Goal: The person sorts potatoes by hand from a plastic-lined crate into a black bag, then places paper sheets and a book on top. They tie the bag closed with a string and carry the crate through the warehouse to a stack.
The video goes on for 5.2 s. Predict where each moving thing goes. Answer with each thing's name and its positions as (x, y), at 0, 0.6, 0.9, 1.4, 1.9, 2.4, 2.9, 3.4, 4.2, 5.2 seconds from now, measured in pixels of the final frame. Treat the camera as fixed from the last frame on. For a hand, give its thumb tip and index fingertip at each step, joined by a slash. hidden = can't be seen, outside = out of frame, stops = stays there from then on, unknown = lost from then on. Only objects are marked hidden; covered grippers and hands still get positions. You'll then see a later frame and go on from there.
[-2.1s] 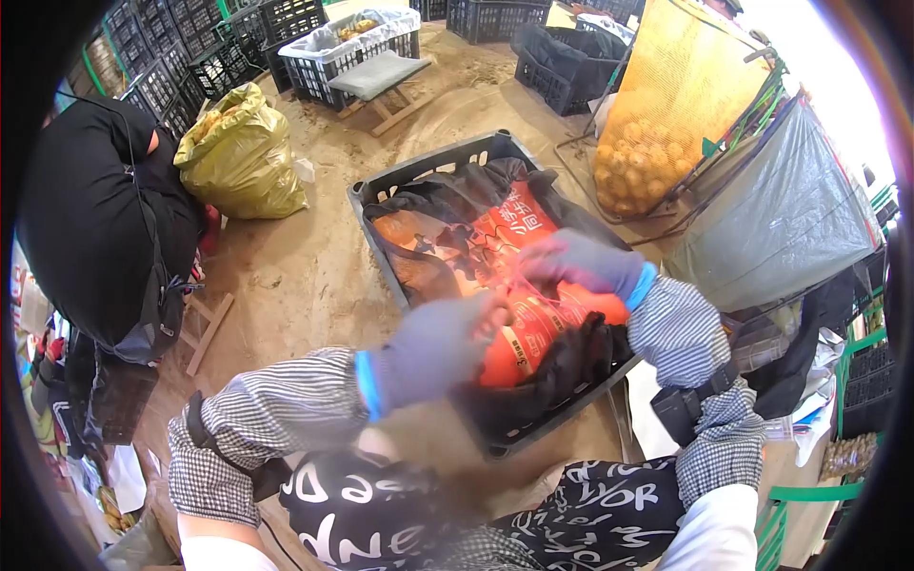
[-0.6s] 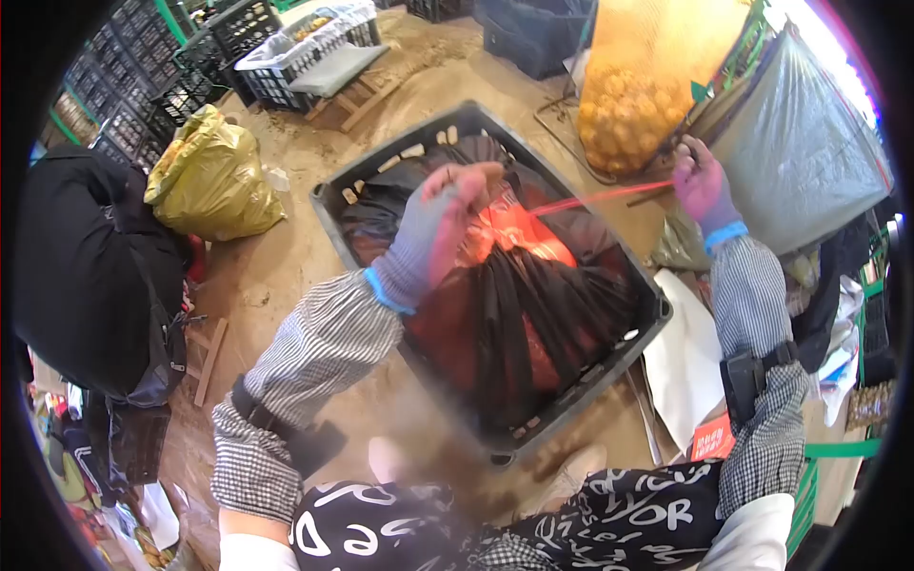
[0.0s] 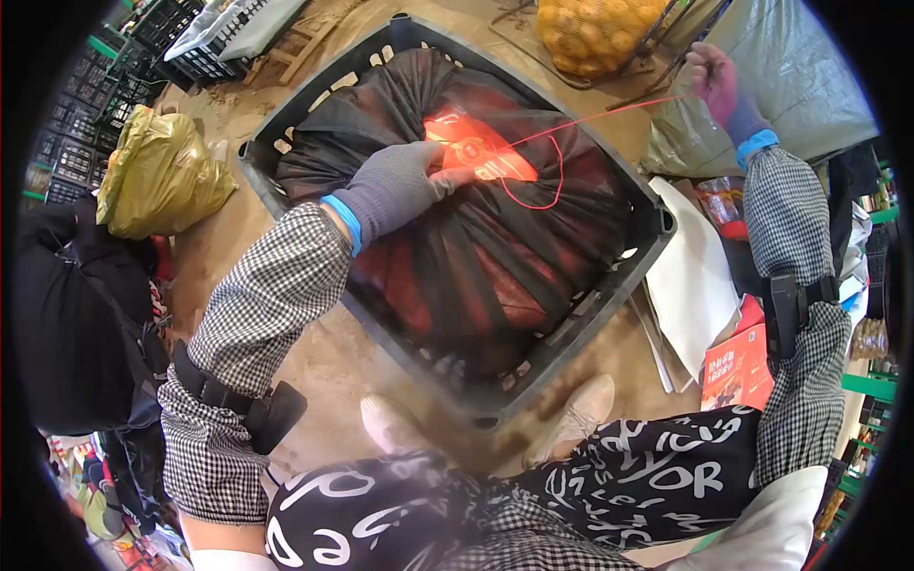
black mesh bag: (460, 211) (433, 206) (436, 213) (428, 211) (440, 215) (433, 212) (430, 214) (426, 212) (438, 209) (422, 220)
red string: (550, 136) (540, 200) (487, 123) (458, 143) (467, 157) (468, 132) (436, 137) (413, 166) (409, 152) (422, 160)
left hand: (464, 180)/(430, 174) (440, 191)/(418, 168) (430, 178)/(411, 171) (441, 220)/(424, 206) (424, 190)/(395, 173) (427, 170)/(418, 159) (388, 153)/(402, 140) (352, 191)/(356, 191) (377, 207)/(407, 205) (402, 198)/(427, 148)
right hand: (706, 49)/(689, 42) (491, 154)/(504, 146) (499, 175)/(503, 165) (505, 154)/(505, 153) (522, 136)/(516, 131) (520, 104)/(510, 93) (474, 150)/(471, 145) (490, 117)/(477, 118) (432, 103)/(442, 110) (422, 189)/(410, 189)

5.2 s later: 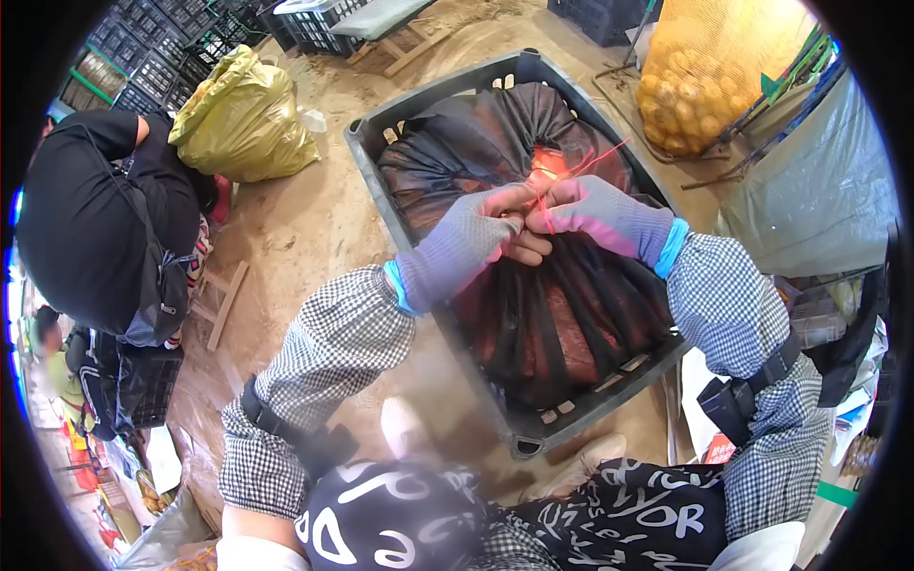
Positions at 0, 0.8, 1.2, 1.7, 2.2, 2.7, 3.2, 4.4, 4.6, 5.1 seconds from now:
black mesh bag: (531, 250) (530, 241) (542, 241) (536, 238) (538, 235) (533, 236) (533, 239) (541, 244) (531, 236) (538, 227)
red string: (546, 197) (519, 207) (531, 202) (531, 185) (535, 172) (533, 198) (554, 204) (525, 215) (507, 206) (488, 223)
left hand: (525, 226)/(552, 188) (470, 199)/(462, 204) (493, 176)/(488, 141) (489, 152)/(481, 161) (476, 165)/(472, 175) (457, 232)/(476, 231) (535, 246)/(549, 195) (470, 224)/(468, 216) (440, 207)/(439, 184) (562, 278)/(575, 212)
right hand: (539, 222)/(524, 219) (564, 210)/(563, 217) (559, 210)/(563, 215) (585, 188)/(584, 170) (610, 120)/(613, 105) (596, 122)/(574, 118) (557, 225)/(558, 235) (602, 234)/(603, 230) (620, 231)/(623, 217) (617, 274)/(617, 204)

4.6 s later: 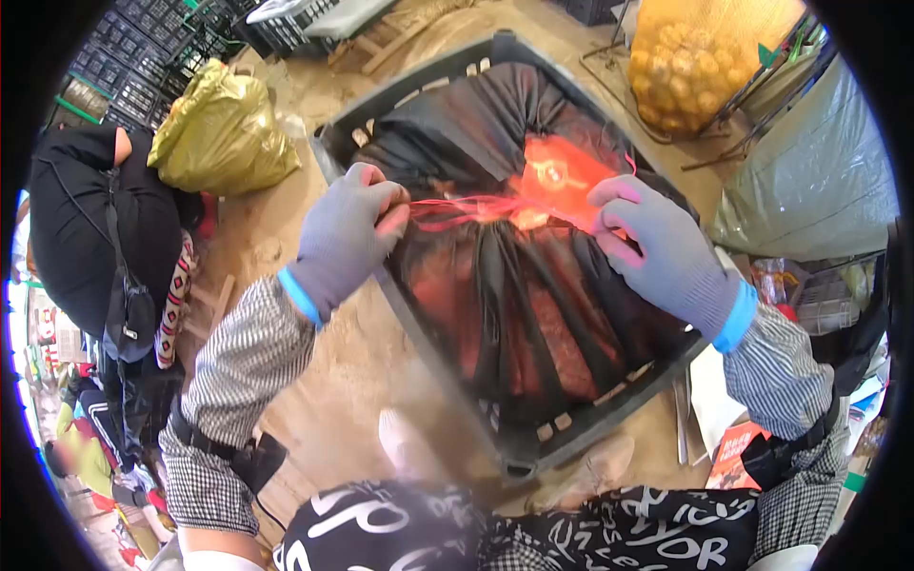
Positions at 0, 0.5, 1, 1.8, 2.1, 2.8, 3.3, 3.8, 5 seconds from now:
black plastic crate with black liner: (514, 240) (514, 240) (514, 240) (514, 240) (473, 304) (432, 278) (363, 341) hidden hidden
black mesh bag: (514, 240) (523, 228) (538, 226) (562, 222) (556, 225) (526, 232) hidden hidden hidden
red string: (486, 207) (466, 227) (466, 227) (466, 227) (466, 227) (417, 245) hidden hidden hidden
left hand: (406, 216)/(403, 190) (548, 290)/(560, 212) unknown
right hand: (614, 232)/(617, 215) (612, 283)/(609, 200) unknown

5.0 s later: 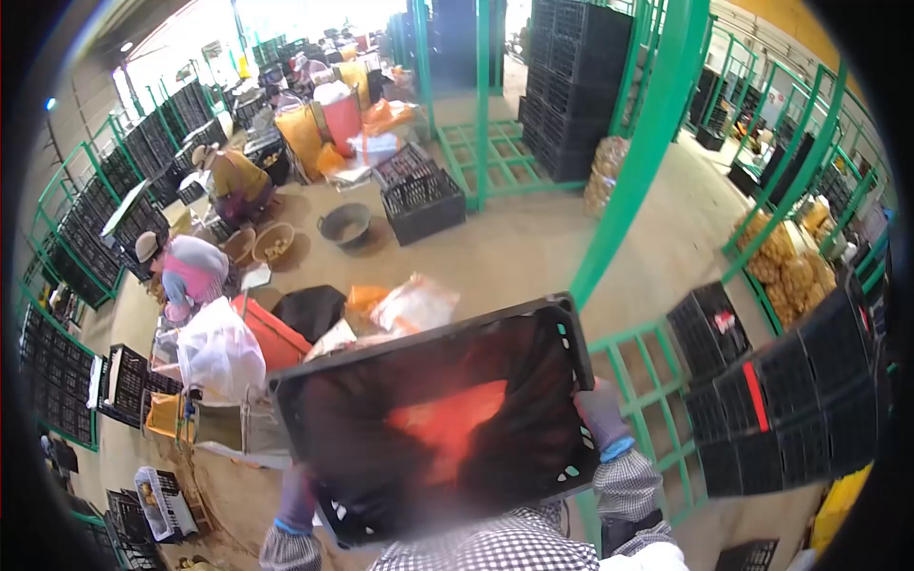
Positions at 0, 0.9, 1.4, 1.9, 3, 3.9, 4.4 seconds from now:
black plastic crate with black liner: (440, 424) (449, 182) (561, 140) (643, 146) (729, 215) (748, 285) (753, 286)
black mesh bag: (440, 425) (450, 172) (561, 135) (645, 139) (737, 210) (756, 280) (758, 282)
red string: hidden hidden (557, 145) (630, 140) hidden (745, 279) (751, 277)
left hand: (305, 470)/(314, 482) (364, 189)/(367, 194) (513, 109)/(515, 109) (626, 119)/(626, 119) (712, 175)/(712, 175) (726, 252)/(725, 255) (741, 246)/(739, 246)
right hand: (576, 396)/(576, 398) (537, 188)/(538, 193) (612, 190)/(613, 192) (652, 182)/(655, 184) (745, 252)/(744, 253) (771, 317)/(771, 321) (776, 282)/(777, 286)

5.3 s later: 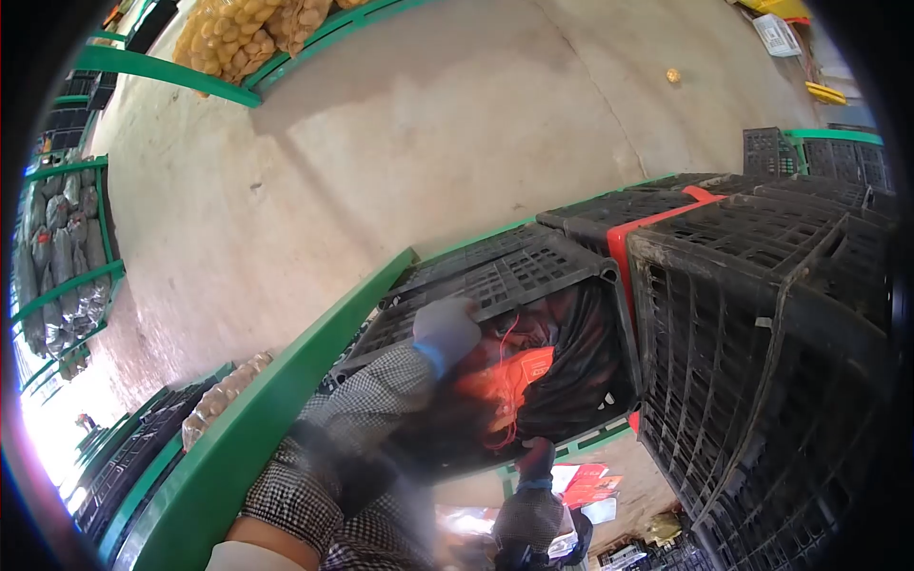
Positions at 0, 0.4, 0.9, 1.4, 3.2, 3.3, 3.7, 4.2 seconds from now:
black plastic crate with black liner: (500, 357) (504, 367) (510, 354) (485, 341) hidden hidden hidden hidden
black mesh bag: (514, 378) (514, 383) (523, 369) (485, 339) hidden hidden hidden hidden
red string: (504, 414) (505, 420) (506, 409) (474, 366) hidden hidden hidden hidden
left hand: (468, 325)/(471, 307) (479, 333)/(476, 323) (490, 316)/(486, 306) (464, 280)/(458, 283) outside outside (596, 568)/(594, 567) (704, 543)/(703, 539)
right hand: (520, 446)/(523, 441) (517, 443)/(520, 443) (520, 433)/(520, 434) (494, 478)/(504, 470) outside outside outside outside

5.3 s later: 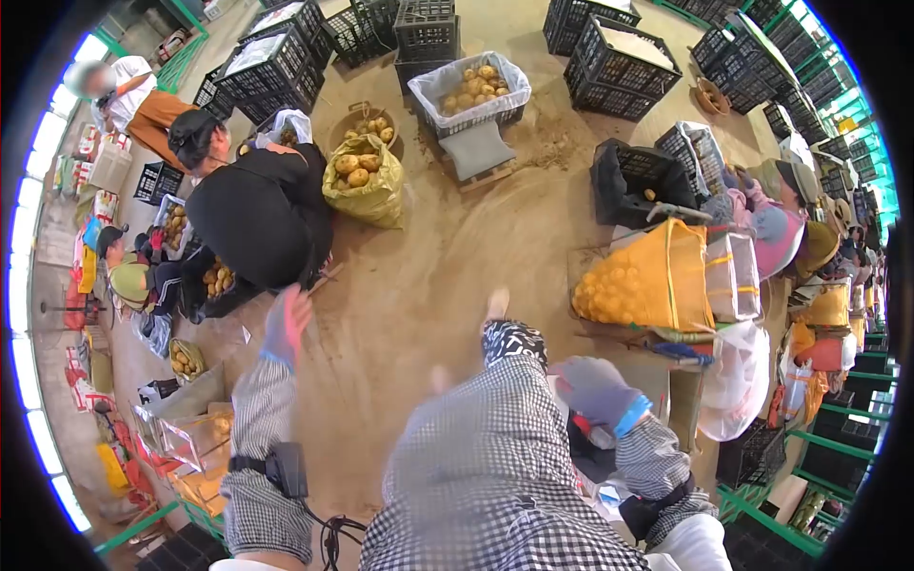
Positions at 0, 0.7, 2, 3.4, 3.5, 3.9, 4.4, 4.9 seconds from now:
white-lined crate of potatoes: (470, 94) (470, 94) (470, 94) (472, 92) (471, 91) (490, 115) (498, 135) (498, 135)
yellow potato: hidden hidden hidden (485, 92) (485, 92) (485, 92) (517, 148) (517, 133)
left hand: (287, 292)/(297, 287) (333, 148)/(333, 153) (443, 62)/(443, 71) (487, 103)/(486, 102) (487, 103)/(486, 103) (501, 137)/(499, 136) (519, 143)/(514, 136) (515, 125)/(514, 119)
right hand: (560, 382)/(560, 376) (526, 84)/(522, 83) (547, 82)/(543, 85) (507, 101)/(505, 97) (506, 103)/(505, 100) (525, 135)/(524, 132) (569, 140)/(573, 140) (505, 213)/(504, 216)

